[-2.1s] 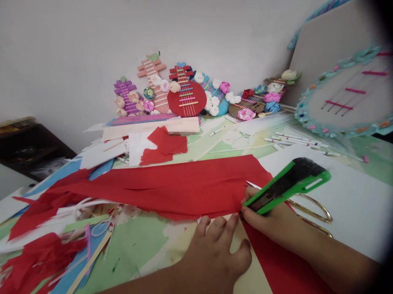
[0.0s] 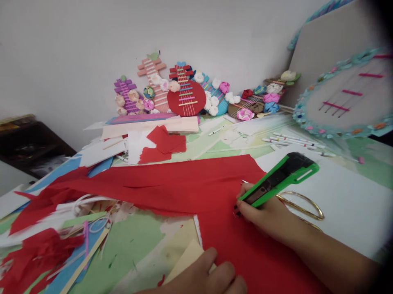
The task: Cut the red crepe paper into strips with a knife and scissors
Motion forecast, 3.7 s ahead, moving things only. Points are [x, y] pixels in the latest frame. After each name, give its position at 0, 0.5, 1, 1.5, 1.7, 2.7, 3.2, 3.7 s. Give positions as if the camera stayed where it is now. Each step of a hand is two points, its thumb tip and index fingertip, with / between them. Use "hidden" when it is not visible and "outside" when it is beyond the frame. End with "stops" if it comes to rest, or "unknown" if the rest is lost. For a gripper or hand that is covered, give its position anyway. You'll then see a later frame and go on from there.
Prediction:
green and black utility knife: [278, 181] [274, 183] [273, 184] [280, 180] [287, 185] [306, 195] [296, 189] [300, 192]
pale yellow card sheet: [187, 265] [164, 245] [161, 237] stops
left hand: outside/[228, 292] [191, 282]/[206, 263] [244, 261]/[246, 253] [242, 247]/[244, 245] [242, 245]/[244, 246] [238, 251]/[247, 243] [240, 254]/[248, 245] [239, 254]/[247, 246]

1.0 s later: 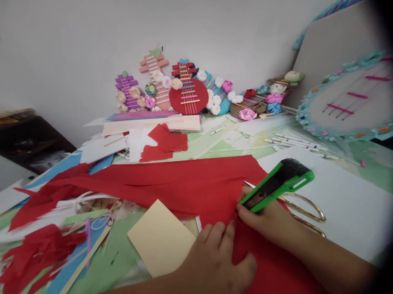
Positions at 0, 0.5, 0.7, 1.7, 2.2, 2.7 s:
green and black utility knife: [276, 185] [283, 182] [290, 187] [309, 197] [299, 191] [303, 194]
left hand: [246, 262]/[247, 254] [243, 248]/[246, 245] [244, 246]/[245, 246] [239, 251]/[249, 244] [241, 254]/[249, 245] [241, 254]/[248, 246]

